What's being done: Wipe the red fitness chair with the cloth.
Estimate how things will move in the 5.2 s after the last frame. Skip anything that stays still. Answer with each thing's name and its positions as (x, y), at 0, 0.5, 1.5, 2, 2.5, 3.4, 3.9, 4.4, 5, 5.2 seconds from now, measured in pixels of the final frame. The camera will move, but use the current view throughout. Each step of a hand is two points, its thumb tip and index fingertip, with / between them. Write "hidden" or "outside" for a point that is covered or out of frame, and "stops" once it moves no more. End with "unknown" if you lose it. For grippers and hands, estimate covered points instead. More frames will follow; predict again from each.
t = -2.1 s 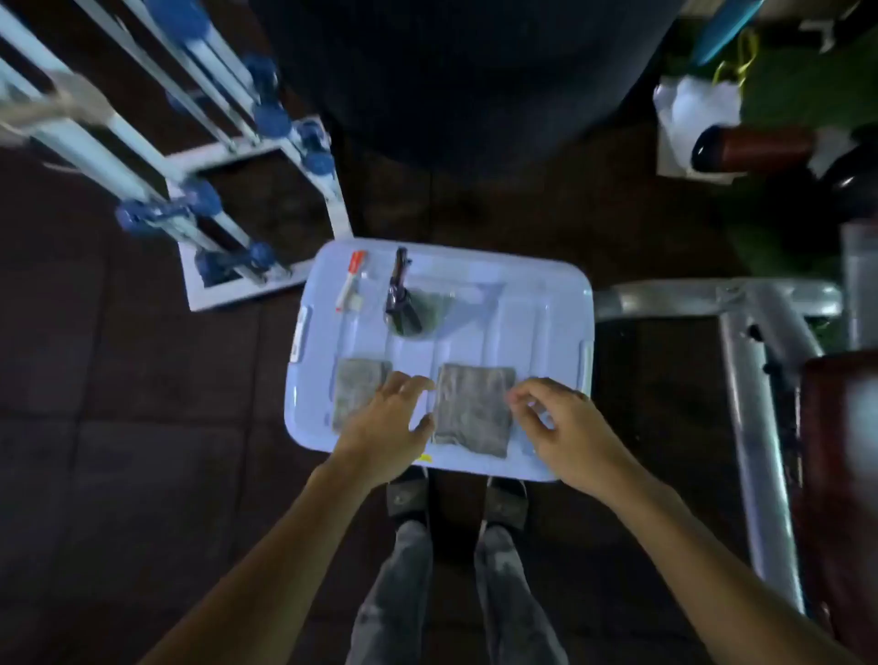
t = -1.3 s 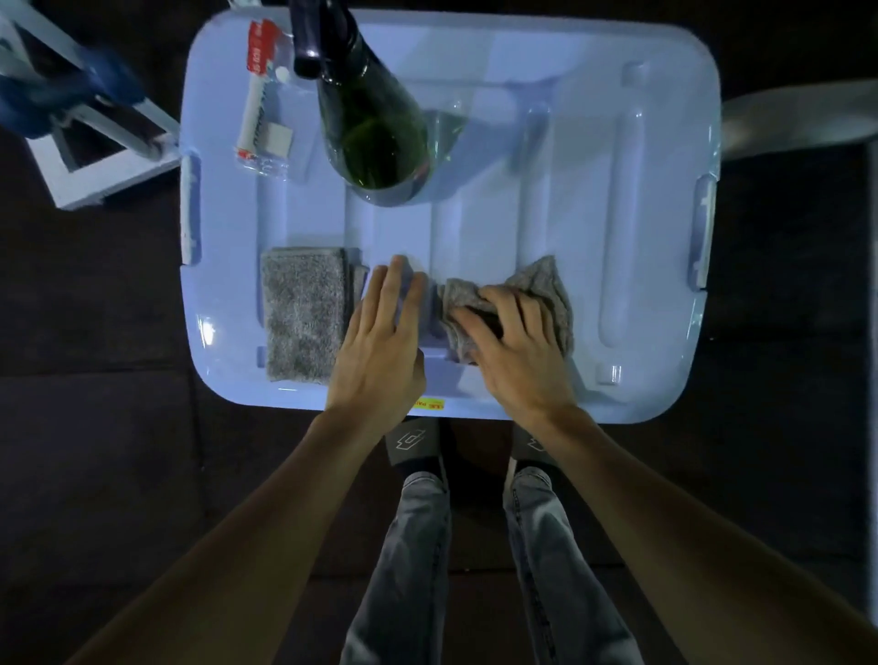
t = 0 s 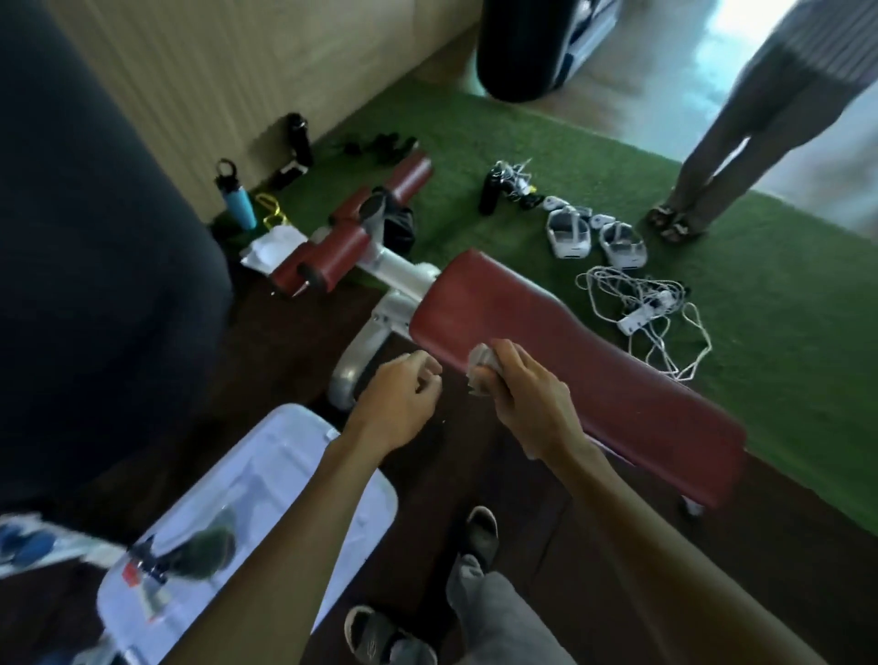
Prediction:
gray cloth: (483, 367) (598, 258) (516, 272) (483, 281) (474, 275) (463, 288) (471, 279) (482, 317) (511, 302) (491, 316)
left hand: (434, 376)/(439, 376) (546, 278)/(546, 281) (507, 272)/(504, 276) (466, 280)/(459, 278) (484, 286)/(482, 264) (469, 288)/(444, 276) (482, 275)/(464, 259) (494, 316)/(476, 297) (528, 305)/(524, 282) (505, 326)/(506, 302)
right hand: (480, 367)/(490, 356) (589, 266)/(591, 257) (515, 280)/(515, 270) (493, 283)/(492, 271) (506, 286)/(504, 268) (511, 288)/(508, 269) (511, 288)/(507, 268) (510, 288)/(508, 269) (544, 304)/(549, 290) (545, 305)/(547, 291)

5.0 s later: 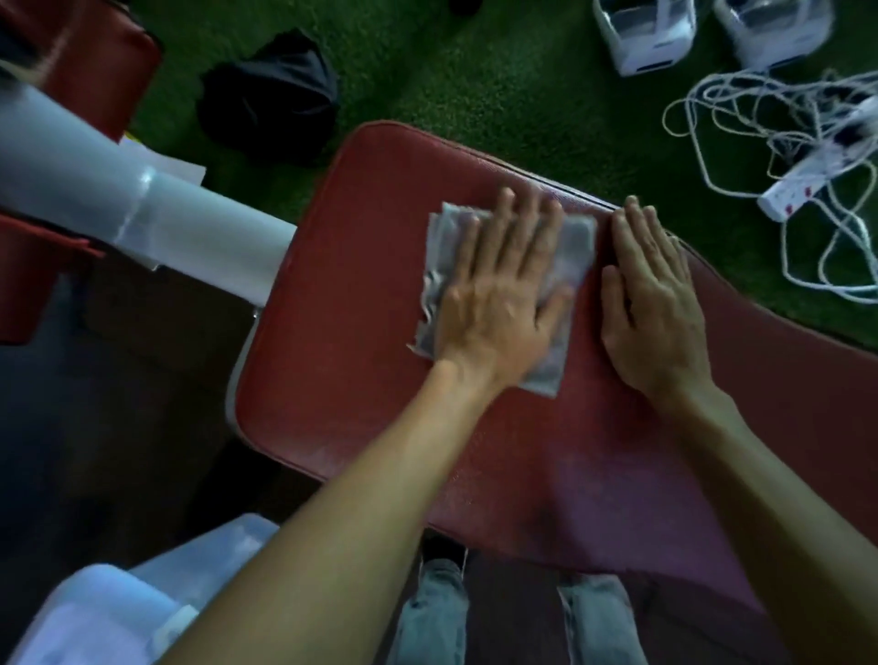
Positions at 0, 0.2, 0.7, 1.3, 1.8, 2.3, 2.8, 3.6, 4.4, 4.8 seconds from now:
gray cloth: (505, 295) (441, 363) (549, 357) (597, 401) (563, 330) (512, 392) (519, 404) (745, 493) (781, 436) outside
left hand: (564, 279)/(543, 206) (499, 359)/(494, 284) (615, 354)/(611, 279) (666, 400)/(657, 317) (444, 280)/(445, 212) (408, 323)/(412, 258) (408, 325)/(413, 258) (549, 339)/(547, 258) (657, 379)/(674, 299) (745, 397)/(748, 319)
right hand: (614, 267)/(628, 214) (616, 269)/(622, 216) (660, 304)/(660, 249) (731, 334)/(727, 284) (489, 302)/(556, 249) (459, 368)/(494, 307) (466, 383)/(499, 321) (703, 454)/(739, 399) (734, 403)/(770, 347) outside

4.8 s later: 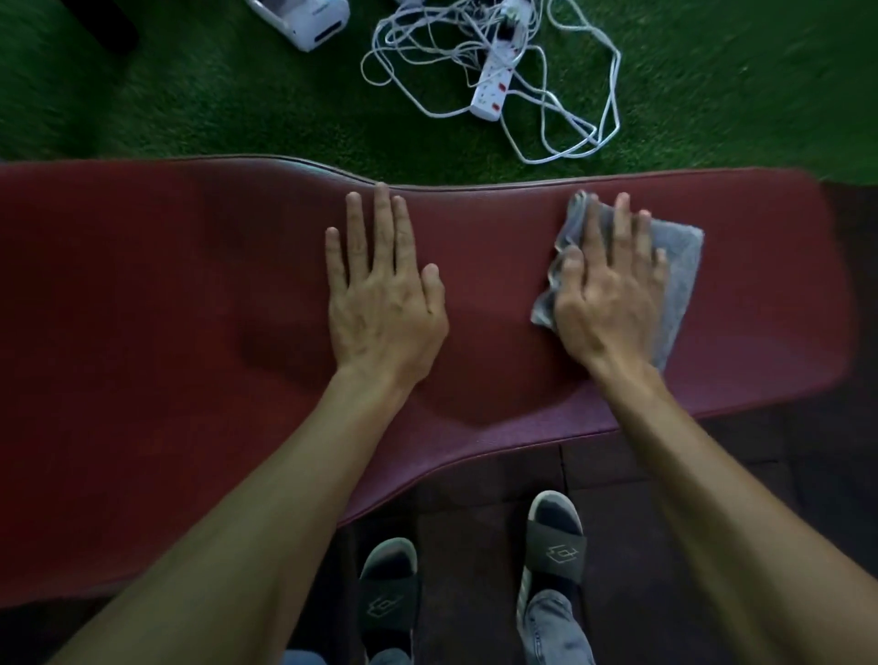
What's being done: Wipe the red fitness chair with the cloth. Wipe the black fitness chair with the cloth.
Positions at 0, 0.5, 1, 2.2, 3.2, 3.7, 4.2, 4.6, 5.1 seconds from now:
gray cloth: (620, 278) (637, 262) (704, 337) (782, 250) (744, 355) (842, 317) hidden hidden hidden
left hand: (425, 266)/(387, 197) (428, 263)/(389, 194) (478, 268)/(446, 200) (612, 246)/(603, 179) (564, 303)/(539, 242) (707, 306)/(681, 250) unknown
right hand: (575, 249)/(599, 199) (593, 231)/(617, 181) (654, 332)/(655, 275) (738, 226)/(761, 178) (692, 358)/(689, 305) (849, 320)/(838, 266) unknown

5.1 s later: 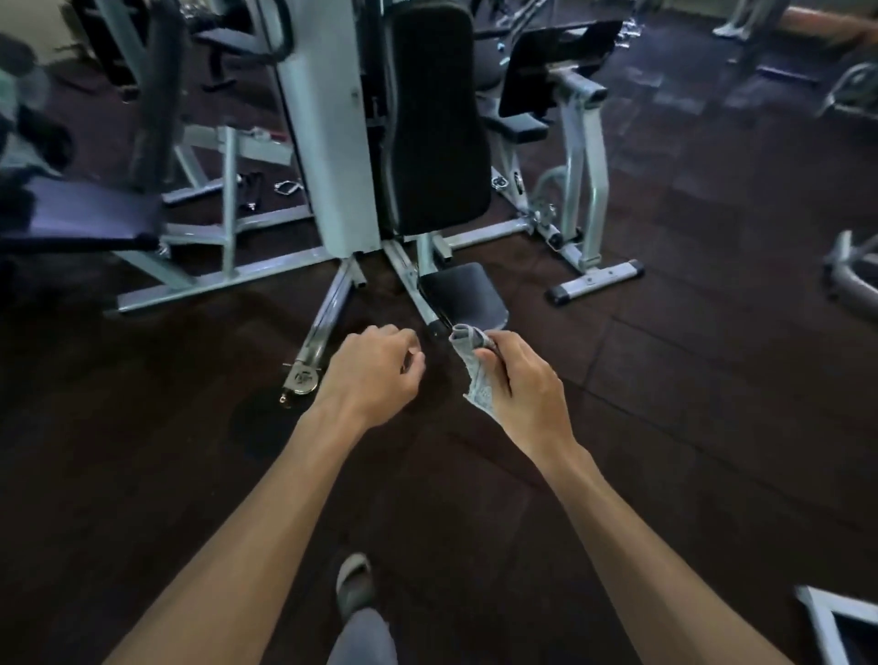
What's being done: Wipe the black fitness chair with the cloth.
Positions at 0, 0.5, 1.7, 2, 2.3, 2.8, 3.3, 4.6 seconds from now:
gray cloth: (475, 365) (481, 255) (472, 280) (464, 292) (464, 293) (460, 286) (457, 282) (474, 305)
left hand: (419, 350)/(416, 355) (437, 249)/(434, 260) (465, 271)/(474, 268) (448, 283)/(442, 272) (475, 298)/(473, 281) (477, 292)/(476, 275) (475, 282)/(467, 268) (455, 280)/(460, 270)
right hand: (484, 347)/(482, 345) (481, 243)/(488, 248) (480, 289)/(485, 287) (476, 292)/(477, 278) (485, 287)/(487, 280) (484, 290)/(486, 282) (486, 288)/(487, 282) (468, 295)/(476, 283)

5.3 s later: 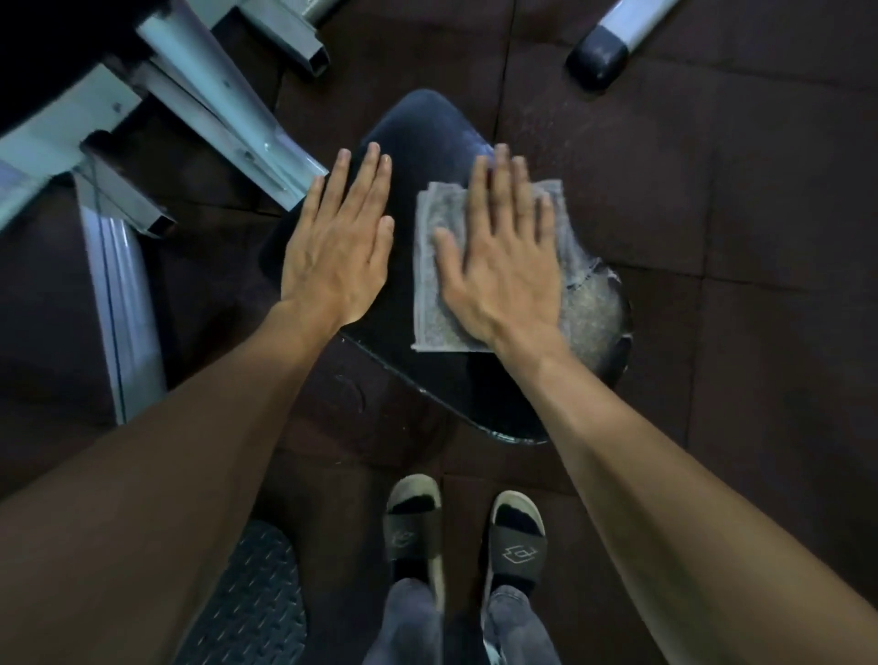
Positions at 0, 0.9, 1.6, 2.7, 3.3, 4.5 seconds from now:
gray cloth: (494, 266) (467, 201) (421, 293) (451, 286) (379, 249) hidden
left hand: (383, 216)/(376, 156) (359, 210)/(352, 149) (340, 208)/(337, 155) (374, 242)/(373, 179) (347, 297)/(354, 230) unknown
right hand: (446, 226)/(495, 163) (425, 171)/(474, 117) (384, 286)/(410, 216) (400, 293)/(421, 220) (414, 270)/(409, 218) unknown

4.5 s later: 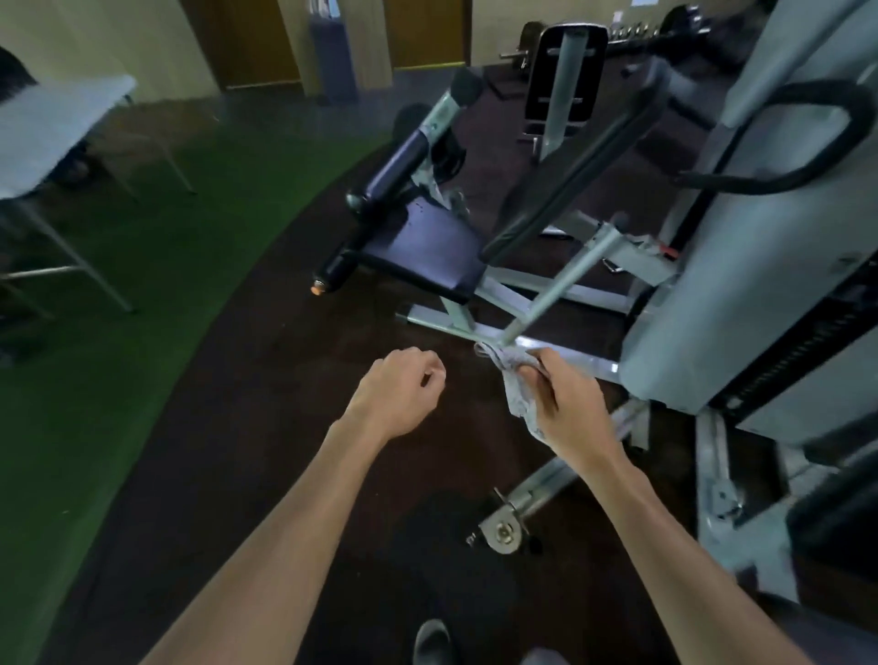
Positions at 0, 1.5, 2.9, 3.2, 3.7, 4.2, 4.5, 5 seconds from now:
gray cloth: (519, 381) (436, 175) (420, 204) (412, 196) (415, 196) (419, 202) (406, 206) (405, 210)
left hand: (438, 372)/(442, 375) (432, 163)/(435, 163) (405, 218)/(393, 206) (405, 218)/(390, 206) (404, 219)/(389, 207) (399, 217)/(387, 206) (400, 212)/(386, 204) (410, 202)/(396, 192)
right hand: (520, 365)/(522, 378) (438, 165)/(441, 161) (411, 202)/(420, 188) (400, 195)/(403, 184) (405, 197)/(404, 186) (409, 205)/(405, 192) (400, 216)/(390, 205) (426, 203)/(420, 193)

